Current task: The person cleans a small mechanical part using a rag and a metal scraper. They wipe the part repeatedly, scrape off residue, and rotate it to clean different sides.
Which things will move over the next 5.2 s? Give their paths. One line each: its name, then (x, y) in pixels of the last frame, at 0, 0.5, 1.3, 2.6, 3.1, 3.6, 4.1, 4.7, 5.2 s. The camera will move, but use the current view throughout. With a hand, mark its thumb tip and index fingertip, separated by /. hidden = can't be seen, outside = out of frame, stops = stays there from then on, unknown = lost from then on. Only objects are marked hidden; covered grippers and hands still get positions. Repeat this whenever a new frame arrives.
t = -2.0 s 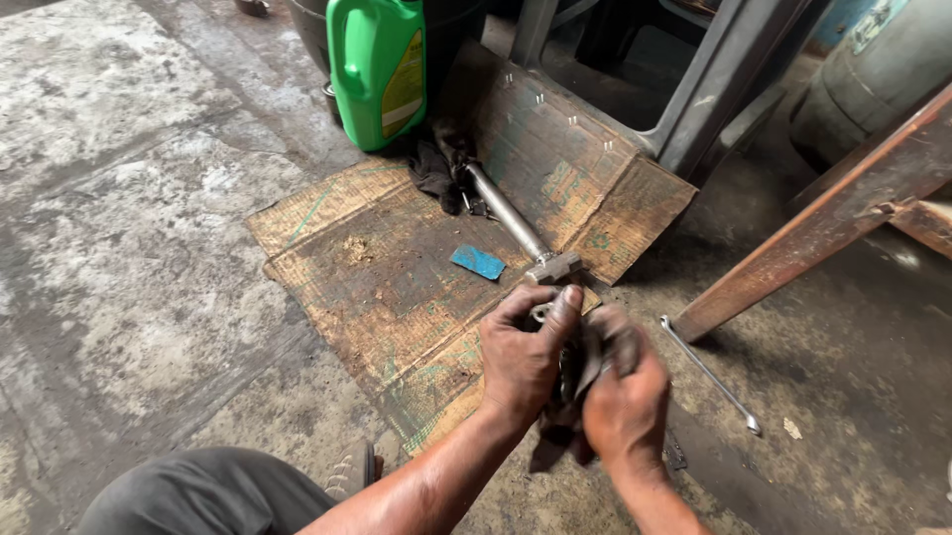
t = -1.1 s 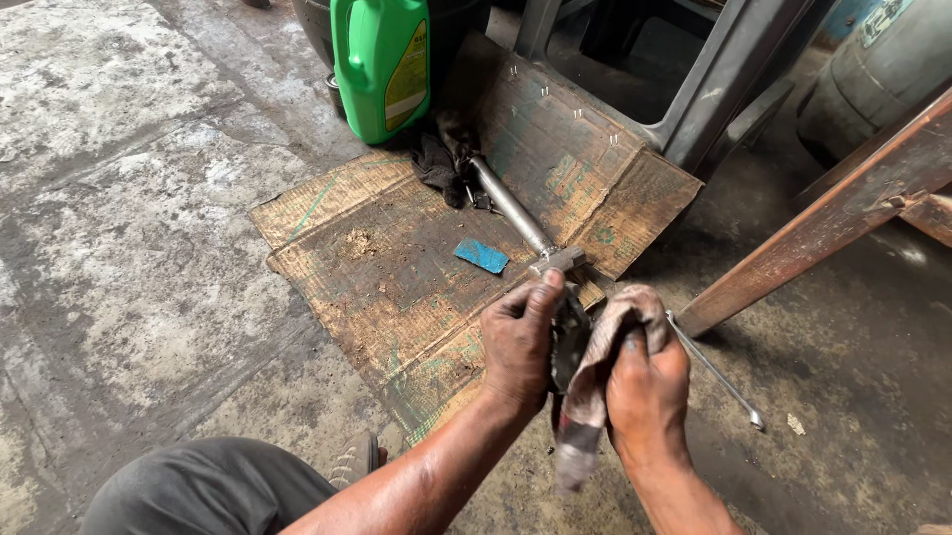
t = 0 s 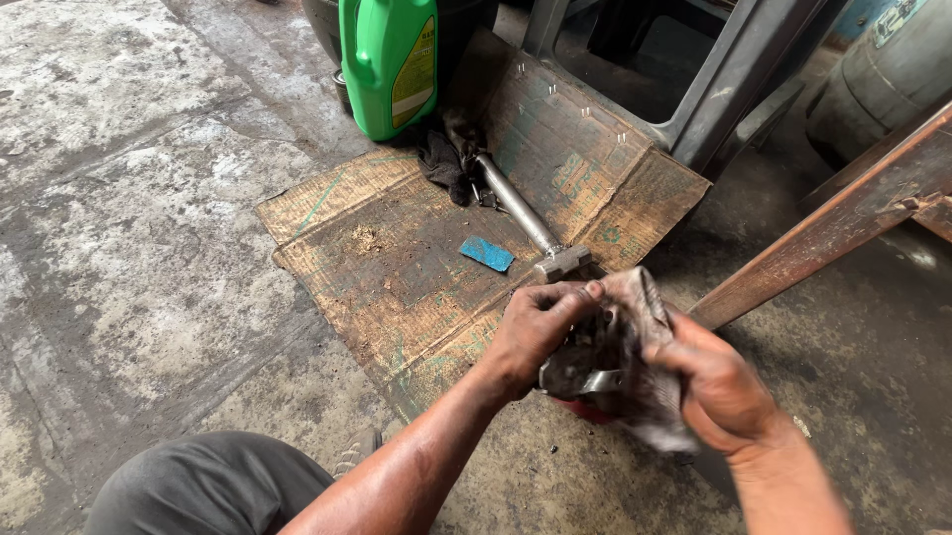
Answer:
small metal mechanical part: (583, 357) (544, 309) (553, 324) (525, 280) (510, 280) (539, 297) (532, 310) (532, 315) (546, 330)
dirty pink and red rag: (647, 357) (650, 365) (584, 368) (539, 332) (521, 337) (568, 322) (546, 325) (552, 315) (562, 314)
left hand: (593, 292)/(598, 311) (521, 246)/(548, 260) (522, 259)/(552, 284) (501, 240)/(523, 262) (473, 239)/(502, 257) (555, 266)/(544, 268) (521, 251)/(527, 264) (510, 263)/(517, 288) (539, 278)/(528, 300)
right hand: (653, 343)/(614, 301) (699, 323)/(663, 305) (609, 339)/(600, 312) (496, 417)/(573, 308) (521, 400)/(519, 332) (563, 374)/(573, 308) (547, 363)/(560, 318) (542, 353)/(548, 322) (565, 360)/(566, 329)

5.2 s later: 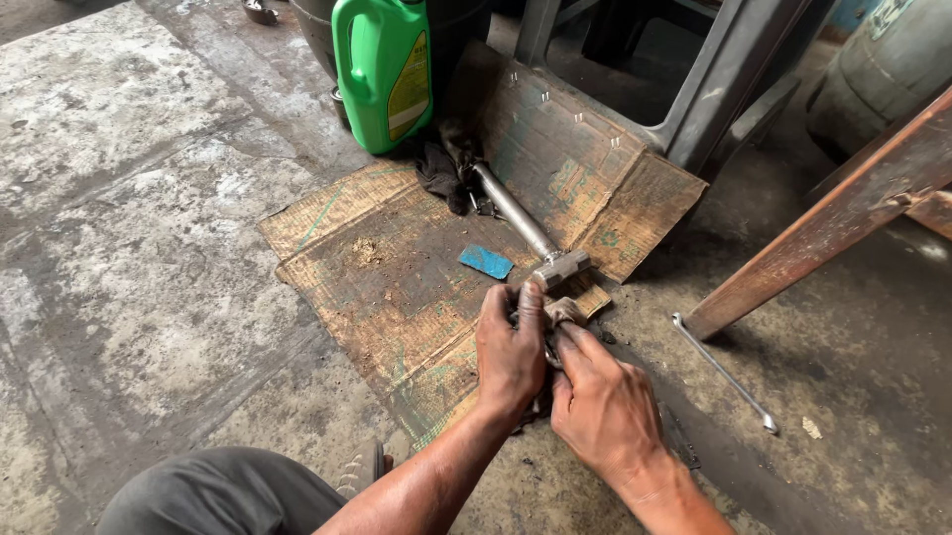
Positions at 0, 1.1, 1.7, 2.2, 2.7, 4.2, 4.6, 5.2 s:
small metal mechanical part: (544, 336) (525, 325) (543, 347) (541, 347) (550, 356) (541, 324) (532, 314) (534, 320)
dirty pink and red rag: (559, 320) (560, 336) (575, 363) (633, 401) (573, 390) (563, 398) (601, 385) (609, 388)
left hand: (535, 285)/(526, 306) (492, 251)/(513, 281) (545, 271)/(559, 293) (534, 279)/(566, 303) (560, 299)/(556, 313) (538, 265)/(536, 295) (505, 252)/(520, 265) (510, 258)/(522, 275)
right hand: (564, 366)/(564, 335) (589, 356)/(582, 350) (578, 357)/(579, 333) (680, 312)/(659, 321) (597, 345)/(592, 373) (596, 352)/(579, 340) (638, 324)/(607, 321) (658, 294)/(620, 298)

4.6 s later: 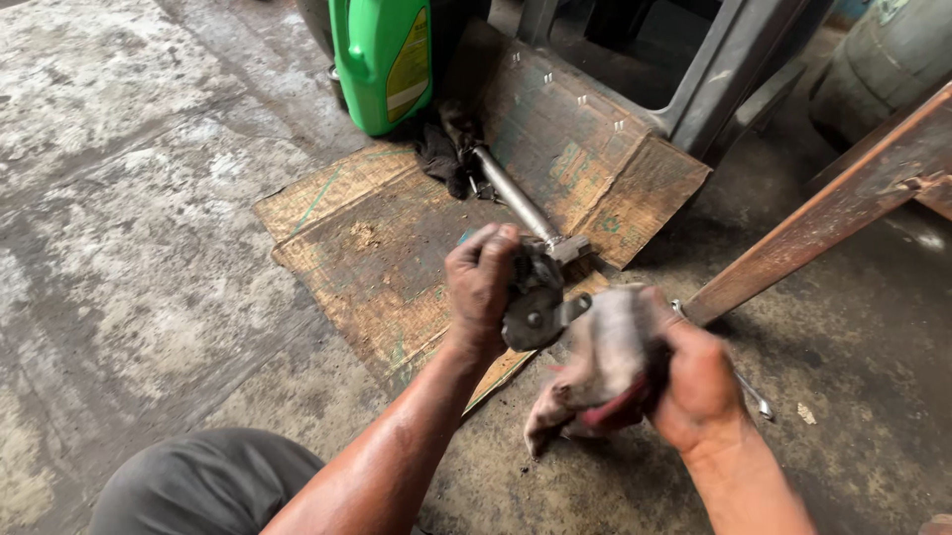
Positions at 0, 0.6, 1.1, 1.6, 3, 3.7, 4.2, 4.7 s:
small metal mechanical part: (534, 297) (537, 303) (514, 295) (561, 321) (519, 285) (733, 330) (673, 338) (661, 322)
dirty pink and red rag: (602, 369) (610, 371) (537, 377) (559, 373) (683, 321) (641, 345) (539, 280) (577, 328)
left hand: (508, 234)/(523, 248) (513, 239)/(524, 258) (487, 230)/(495, 255) (563, 252)/(554, 277) (479, 217)/(521, 232) (597, 355)/(614, 325) (478, 238)/(505, 225) (583, 266)/(602, 316)
right hand: (641, 307)/(610, 305) (662, 277)/(623, 281) (547, 354)/(548, 380) (583, 351)/(585, 306) (697, 289)/(675, 277) (823, 287)/(695, 271) (698, 278)/(651, 282) (707, 288)/(671, 279)

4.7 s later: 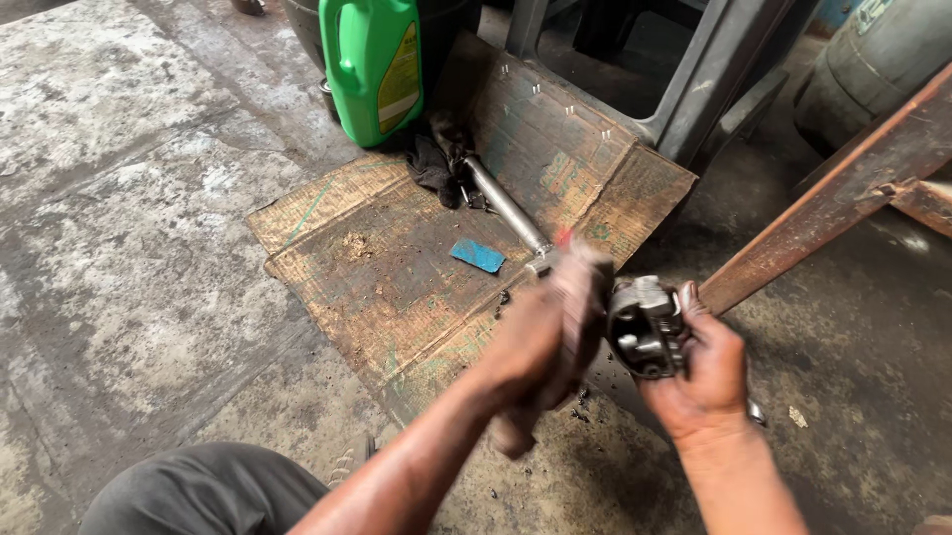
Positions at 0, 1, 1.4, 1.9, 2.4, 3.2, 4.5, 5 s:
small metal mechanical part: (649, 327) (681, 355) (621, 316) (551, 275) (560, 280) (577, 308) (517, 258) (494, 247)
dirty pink and red rag: (565, 334) (584, 361) (595, 387) (620, 333) (590, 317) (619, 306) (500, 338) (525, 318)
flat metal scraper: (669, 431) (669, 431) (669, 431) (669, 431) (669, 431) (669, 431) (669, 431) (643, 338)
left hand: (570, 272)/(591, 322) (579, 274)/(610, 295) (571, 289)/(617, 289) (505, 248)/(547, 249) (576, 311)/(571, 261) (538, 268)/(557, 259) (453, 228)/(515, 238) (443, 238)/(516, 239)
right hand: (693, 292)/(657, 284) (739, 283)/(696, 312) (680, 282)/(633, 285) (700, 285)/(636, 280) (616, 340)/(614, 292) (700, 283)/(674, 294) (656, 399)/(678, 390) (645, 326)/(649, 330)

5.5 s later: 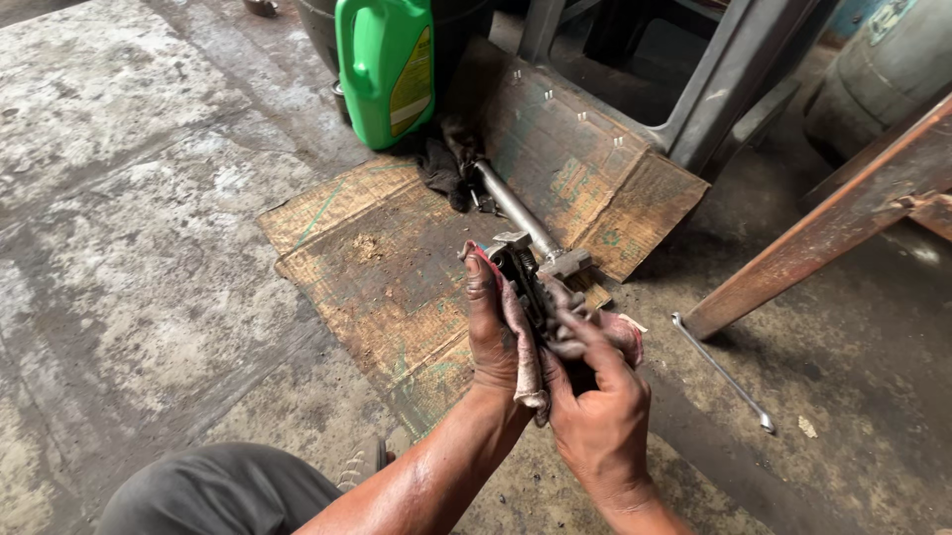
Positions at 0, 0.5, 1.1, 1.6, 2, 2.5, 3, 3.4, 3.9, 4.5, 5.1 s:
small metal mechanical part: (524, 285) (441, 239) (462, 250) (512, 274) (481, 247) (491, 245) (490, 253) (470, 240) (547, 272) (614, 323) (663, 380)
dirty pink and red rag: (558, 339) (487, 303) (516, 320) (539, 345) (571, 352) (539, 324) (536, 334) (514, 318) (555, 363) (584, 376) (611, 441)
flat metal scraper: (562, 330) (518, 393) (541, 417) (569, 333) (643, 351) (562, 324) (577, 357) (671, 339) (627, 375) (696, 302) (695, 302)
left hand: (468, 262)/(536, 266) (390, 227)/(474, 245) (394, 239)/(494, 246) (447, 230)/(511, 229) (407, 228)/(480, 207) (435, 240)/(522, 224) (419, 235)/(481, 224) (405, 228)/(478, 218) (480, 243)/(543, 247) (556, 267)/(593, 281) (639, 373)/(649, 382)
right hand: (541, 355)/(552, 328) (540, 404)/(534, 380) (526, 415)/(533, 408) (558, 369)/(558, 357) (649, 333)/(616, 354) (582, 352)/(576, 355) (574, 369)/(560, 354) (638, 345)/(638, 318) (613, 401)/(610, 397) (668, 323)/(666, 301) (682, 327)/(685, 313)

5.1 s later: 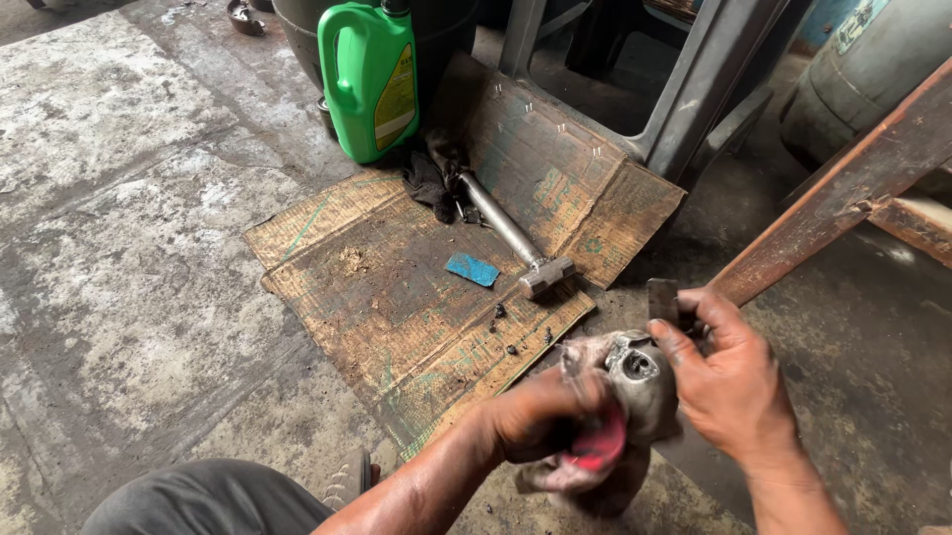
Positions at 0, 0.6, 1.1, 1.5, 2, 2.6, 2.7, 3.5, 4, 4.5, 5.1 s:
small metal mechanical part: (640, 383) (594, 384) (596, 398) (587, 388) (589, 383) (585, 377) (588, 376) (566, 335) (572, 332) (563, 322) (543, 322)
dirty pink and red rag: (591, 446) (557, 435) (556, 443) (554, 437) (554, 430) (549, 428) (551, 429) (559, 402) (543, 396) (545, 384) (554, 332)
flat metal scraper: (663, 306) (642, 328) (625, 344) (613, 351) (625, 339) (630, 336) (640, 330) (675, 314) (638, 330) (599, 334) (611, 345)
left hand: (614, 378)/(628, 386) (571, 319)/(614, 357) (579, 323)/(616, 351) (572, 320)/(606, 346) (574, 313)/(608, 333) (578, 312)/(600, 335) (576, 312)/(599, 337) (530, 280)/(573, 315) (547, 286)/(569, 328) (545, 277)/(556, 317) (510, 286)/(538, 305)
right hand: (658, 331)/(661, 317) (635, 335)/(666, 281) (614, 348)/(632, 285) (607, 352)/(623, 286) (613, 342)/(636, 280) (613, 342)/(639, 282) (621, 337)/(652, 284) (649, 328)/(680, 264) (633, 337)/(636, 311) (604, 351)/(606, 323) (600, 345)/(604, 305)

